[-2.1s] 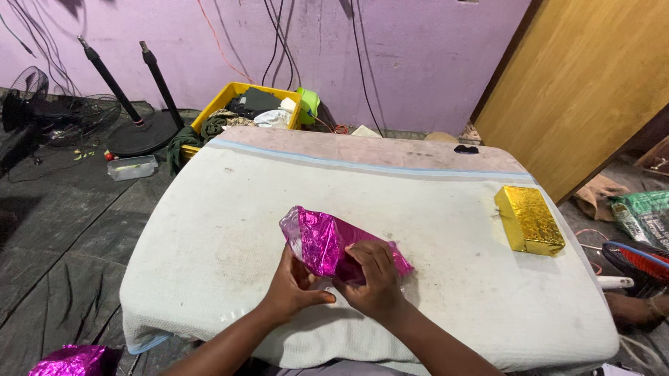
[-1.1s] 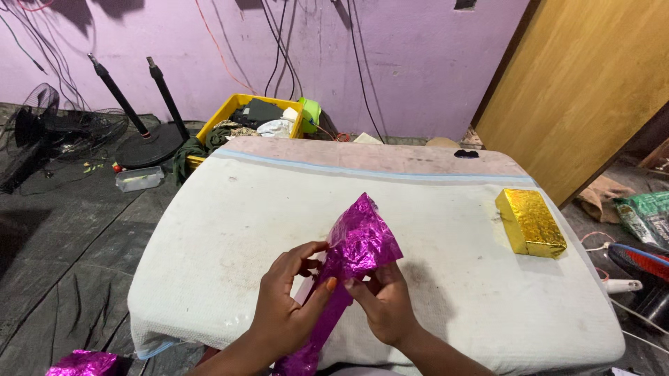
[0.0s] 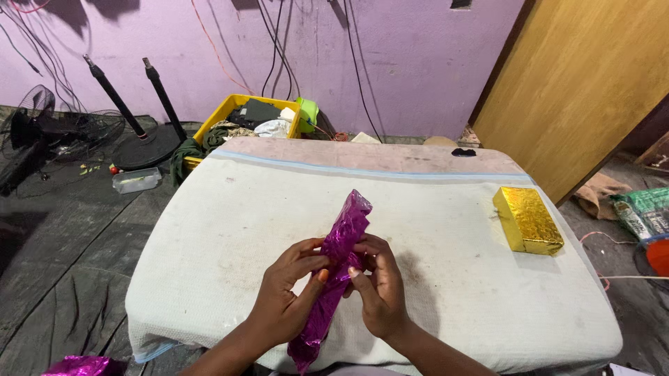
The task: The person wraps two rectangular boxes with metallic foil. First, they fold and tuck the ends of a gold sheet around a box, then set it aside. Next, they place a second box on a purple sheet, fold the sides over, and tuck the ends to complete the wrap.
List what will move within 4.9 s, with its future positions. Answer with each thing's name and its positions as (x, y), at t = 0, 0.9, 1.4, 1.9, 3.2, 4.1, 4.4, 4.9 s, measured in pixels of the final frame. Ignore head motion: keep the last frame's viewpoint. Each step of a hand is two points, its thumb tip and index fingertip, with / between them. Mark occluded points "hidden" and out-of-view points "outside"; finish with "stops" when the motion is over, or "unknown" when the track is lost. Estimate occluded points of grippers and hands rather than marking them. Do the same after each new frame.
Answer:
box wrapped in purple foil: (330, 276) (335, 281) (341, 284) (345, 282) (349, 283) (351, 285) (348, 277) (356, 281)
left hand: (325, 275)/(334, 260) (344, 283)/(325, 240) (367, 269)/(324, 216) (377, 266)/(315, 198) (373, 270)/(331, 200) (343, 263)/(347, 201) (355, 234)/(310, 200) (365, 242)/(318, 201)
right hand: (352, 269)/(354, 244) (361, 275)/(367, 268) (376, 254)/(373, 253) (382, 250)/(381, 251) (355, 270)/(362, 260) (369, 242)/(379, 220) (365, 249)/(376, 232) (368, 256)/(371, 239)

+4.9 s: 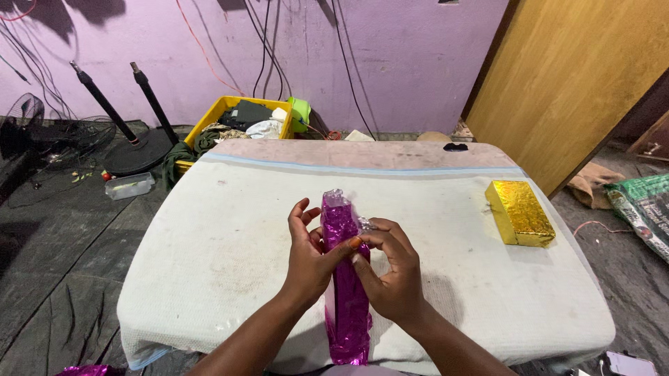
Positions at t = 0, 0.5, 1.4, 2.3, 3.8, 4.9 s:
box wrapped in purple foil: (346, 279) (351, 278) (337, 274) (346, 279) (355, 264) (347, 267)
left hand: (353, 240)/(307, 201) (364, 252)/(316, 202) (315, 238)/(296, 210) (316, 246)/(333, 204) (337, 242)/(343, 224) (350, 243)/(340, 228)
right hand: (357, 254)/(359, 237) (367, 249)/(373, 222) (336, 273)/(338, 254) (342, 269)/(344, 251) (368, 240)/(372, 237) (357, 248)/(355, 237)

